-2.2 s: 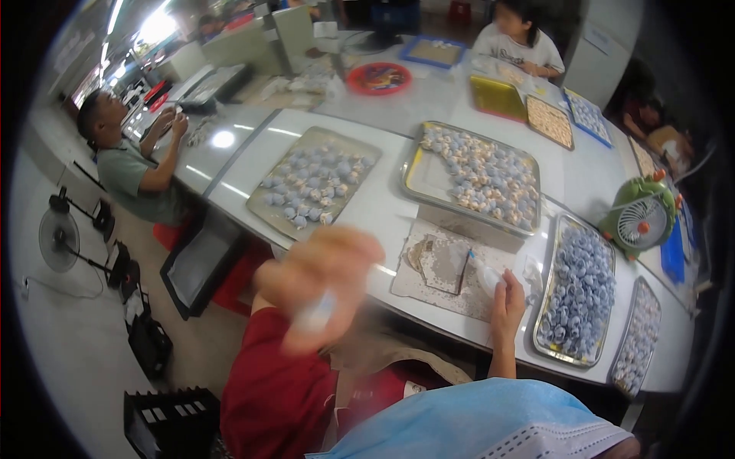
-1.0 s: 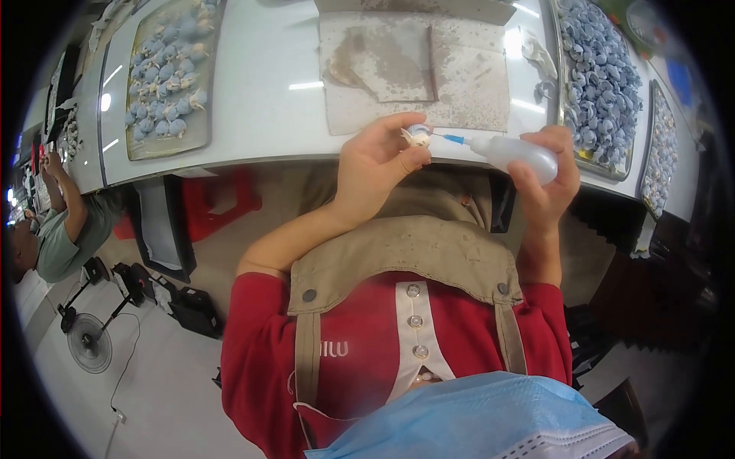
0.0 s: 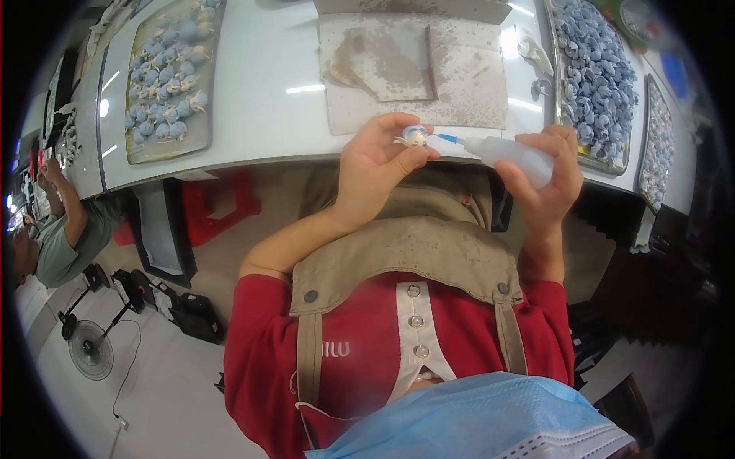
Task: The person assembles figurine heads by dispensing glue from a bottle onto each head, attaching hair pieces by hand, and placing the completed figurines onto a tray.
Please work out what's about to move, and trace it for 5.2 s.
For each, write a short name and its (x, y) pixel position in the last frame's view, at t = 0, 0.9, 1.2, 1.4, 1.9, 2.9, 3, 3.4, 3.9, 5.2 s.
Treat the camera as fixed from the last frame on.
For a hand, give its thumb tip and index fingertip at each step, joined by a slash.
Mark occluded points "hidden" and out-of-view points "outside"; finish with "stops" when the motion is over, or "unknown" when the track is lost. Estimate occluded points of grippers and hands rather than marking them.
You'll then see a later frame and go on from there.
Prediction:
translucent glue bottle with blue nozzle: (516, 158) (485, 77) (484, 63) stops
small figurine head: (415, 137) (415, 132) (423, 130) (433, 134) (438, 127) (435, 129) (436, 130) (443, 138) (438, 137) (450, 166)
light blue hair piece: hidden hidden hidden hidden (545, 83) (490, 112) (494, 114) (447, 138) (438, 137) (450, 168)
left hand: (421, 150)/(417, 120) (411, 142)/(413, 117) (416, 140)/(417, 115) (428, 145)/(428, 119) (439, 143)/(438, 109) (437, 149)/(435, 111) (438, 149)/(435, 111) (433, 143)/(442, 121) (435, 147)/(439, 118) (447, 184)/(457, 153)
right hand: (495, 159)/(526, 142) (486, 78)/(495, 74) (577, 68)/(584, 68) (588, 53)/(592, 52) (563, 92)/(552, 82) (492, 120)/(491, 99) (494, 125)/(497, 105) (439, 161)/(459, 135) (449, 153)/(456, 136) (445, 181)/(433, 138)

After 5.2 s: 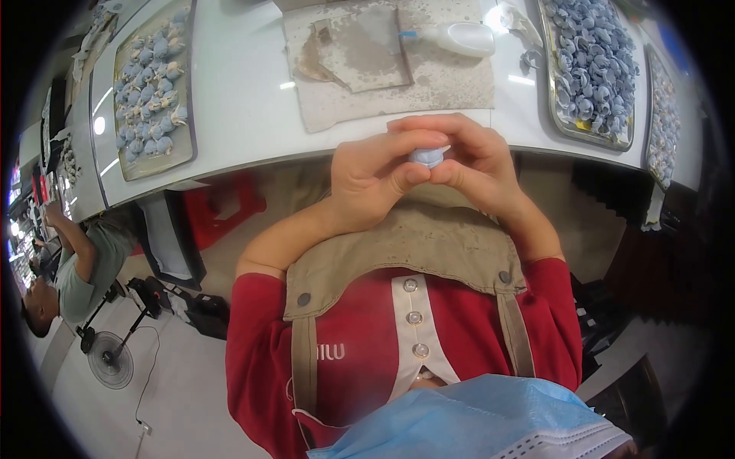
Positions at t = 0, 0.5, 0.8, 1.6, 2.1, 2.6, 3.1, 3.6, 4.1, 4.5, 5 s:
translucent glue bottle with blue nozzle: (462, 39) (462, 39) (462, 39) (462, 39) (462, 39) (468, 51) (515, 131) (500, 148) (504, 149) (496, 145) (456, 63)
small figurine head: (427, 155) (423, 155) (426, 154) (174, 140) stops
small figurine head: hidden hidden hidden hidden hidden (362, 99) (402, 125) (405, 135) (402, 134) (397, 132) (394, 131)
light blue hair piece: (427, 157) (423, 156) (426, 157) (174, 140) stops
left hand: (425, 174)/(436, 140) (420, 169)/(436, 136) (427, 170)/(438, 141) (178, 133)/(165, 130) outside (351, 109)/(353, 80) (409, 139)/(407, 107) (412, 153)/(410, 116) (408, 148)/(407, 114) (403, 144)/(401, 113) (394, 143)/(398, 114)
right hand: (426, 171)/(409, 126) (431, 176)/(405, 125) (433, 167)/(412, 124) (490, 73)/(487, 53) (484, 45)/(488, 23) (467, 62)/(478, 39) (515, 134)/(527, 110) (481, 153)/(507, 128) (491, 149)/(514, 126) (486, 146)/(506, 124) (463, 63)/(474, 54)

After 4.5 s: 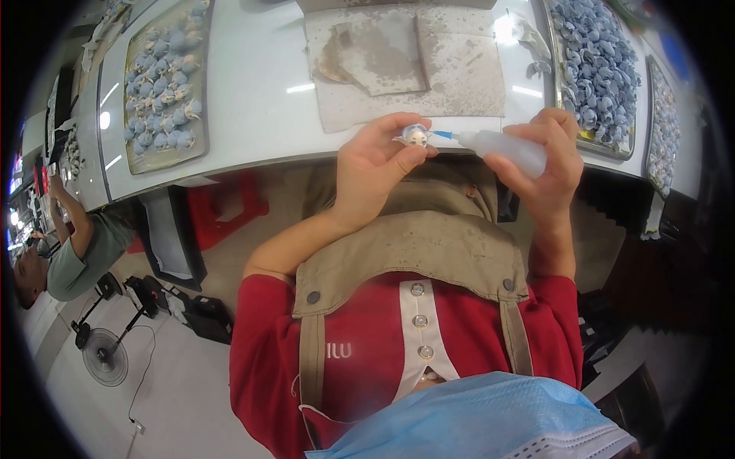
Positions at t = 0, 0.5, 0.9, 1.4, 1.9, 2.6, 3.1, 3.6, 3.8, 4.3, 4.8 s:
translucent glue bottle with blue nozzle: (510, 151) (471, 73) (469, 59) (469, 59) (469, 59) (469, 59) (469, 59) (469, 59) (469, 59) (477, 63) (462, 62)
small figurine head: (415, 137) (411, 136) (421, 130) (431, 136) (430, 136) (444, 152) (454, 169) (454, 166) (400, 149) hidden hidden
light blue hair piece: (536, 69) (536, 69) (540, 70) (436, 137) (430, 137) (446, 153) (457, 172) (452, 170) (393, 153) hidden hidden
left hand: (420, 149)/(418, 118) (412, 147)/(416, 119) (424, 143)/(425, 111) (440, 153)/(436, 113) (436, 155)/(434, 115) (442, 165)/(451, 131) (450, 185)/(464, 156) (447, 177)/(461, 153) (391, 163)/(392, 131) (217, 75)/(206, 65) outside
right hand: (498, 153)/(519, 133) (477, 73)/(488, 64) (539, 72)/(545, 69) (451, 147)/(447, 143) (450, 150)/(452, 136) (462, 150)/(473, 98) (455, 200)/(436, 140) (455, 192)/(441, 143) (431, 171)/(425, 112) (503, 67)/(513, 48) (485, 63)/(493, 44)

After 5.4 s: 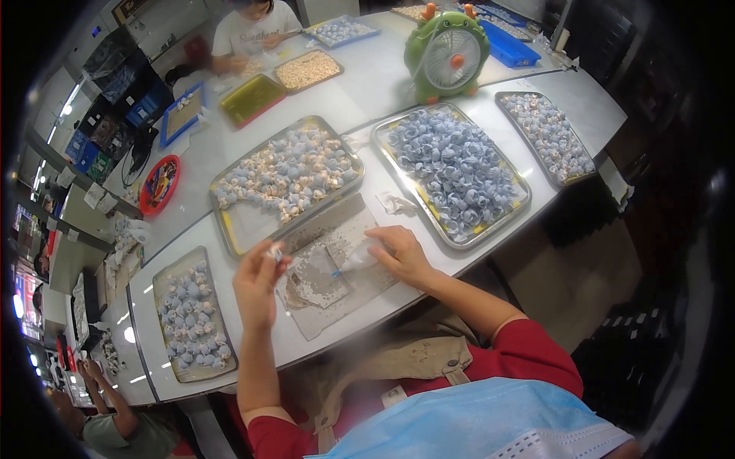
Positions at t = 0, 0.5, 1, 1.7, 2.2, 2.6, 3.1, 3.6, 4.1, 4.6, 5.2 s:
translucent glue bottle with blue nozzle: (365, 254) (362, 254) (368, 257) (405, 279) (408, 286) (408, 291) (402, 299) (398, 300) (396, 300) (370, 258) (354, 249)
small figurine head: (274, 254) (307, 297) (353, 300) (354, 313) (357, 314) (356, 317) (359, 320) (357, 320) (355, 319) (349, 320) (365, 310)
left hand: (268, 256)/(269, 240) (308, 300)/(305, 288) (357, 307)/(351, 285) (353, 319)/(349, 301) (352, 319)/(351, 300) (363, 324)/(352, 302) (369, 328)/(357, 309) (366, 328)/(354, 308) (363, 326)/(352, 308) (351, 326)/(348, 309) (367, 318)/(362, 297)
right hand: (374, 250)/(371, 234) (374, 251)/(371, 233) (375, 270)/(372, 246) (413, 277)/(410, 263) (417, 283)/(414, 269) (418, 289)/(414, 272) (409, 306)/(410, 281) (406, 304)/(407, 282) (405, 303)/(406, 282) (380, 253)/(384, 242) (445, 209)/(444, 203)

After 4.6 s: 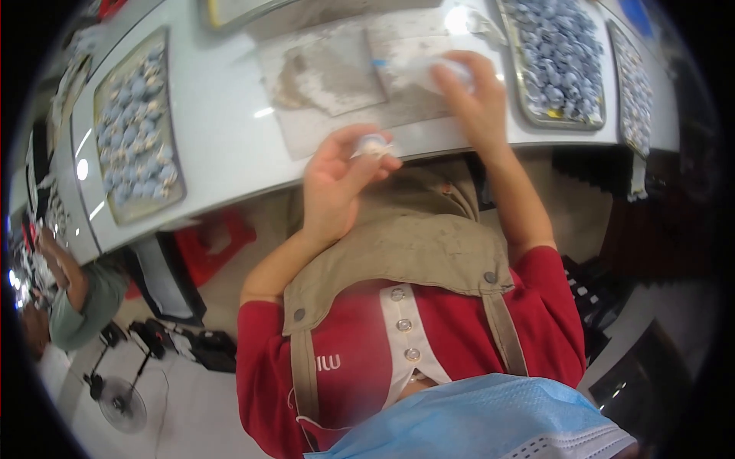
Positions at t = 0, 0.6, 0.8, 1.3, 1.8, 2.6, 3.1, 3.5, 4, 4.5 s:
translucent glue bottle with blue nozzle: (434, 72) (418, 50) (418, 50) (418, 50) (418, 50) (418, 50) (418, 50) (418, 50) (418, 50) (429, 52)
small figurine head: (372, 147) (402, 140) (418, 136) (407, 142) (404, 139) (407, 152) (425, 179) (421, 184) (157, 156) hidden
light blue hair piece: hidden hidden (489, 87) (413, 139) (413, 141) (407, 152) (425, 180) (421, 185) (157, 156) hidden
left hand: (375, 158)/(373, 130) (402, 153)/(401, 120) (421, 153)/(416, 117) (410, 157)/(408, 118) (407, 156)/(403, 121) (413, 164)/(412, 136) (427, 194)/(435, 159) (428, 195)/(437, 168) (170, 155)/(151, 148) outside
right hand: (445, 73)/(452, 61) (538, 73)/(542, 67) (499, 90)/(501, 83) (430, 155)/(426, 143) (434, 139)/(427, 129) (431, 162)/(430, 147) (428, 201)/(405, 152) (424, 200)/(405, 159) (442, 90)/(436, 63) (444, 55)/(450, 32)

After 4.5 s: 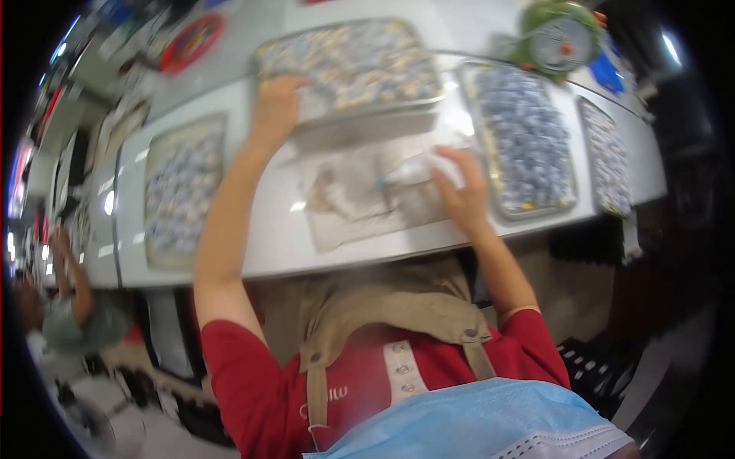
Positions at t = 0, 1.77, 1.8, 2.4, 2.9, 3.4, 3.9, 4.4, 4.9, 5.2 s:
translucent glue bottle with blue nozzle: (427, 170) (467, 246) (467, 246) (460, 245) (456, 243) (428, 174) (427, 165) stops
small figurine head: hidden (397, 246) (397, 246) (392, 245) (391, 244) (384, 243) (398, 240) (409, 234) (399, 239) (401, 241)
light blue hair piece: hidden hidden hidden hidden hidden hidden (532, 144) (427, 231) (400, 239) (401, 241)
left hand: (301, 90)/(310, 81) (403, 259)/(398, 230) (403, 259)/(398, 230) (398, 258)/(393, 231) (396, 256)/(391, 231) (385, 259)/(386, 228) (399, 253)/(397, 226) (404, 239)/(405, 216) (401, 247)/(400, 221) (407, 253)/(406, 229)
right hand: (438, 172)/(442, 153) (462, 250)/(476, 229) (459, 251)/(474, 229) (454, 249)/(471, 226) (451, 246)/(466, 225) (436, 174)/(443, 167) (526, 140)/(536, 130) (423, 239)/(432, 218) (416, 248)/(412, 237) (420, 252)/(420, 246)

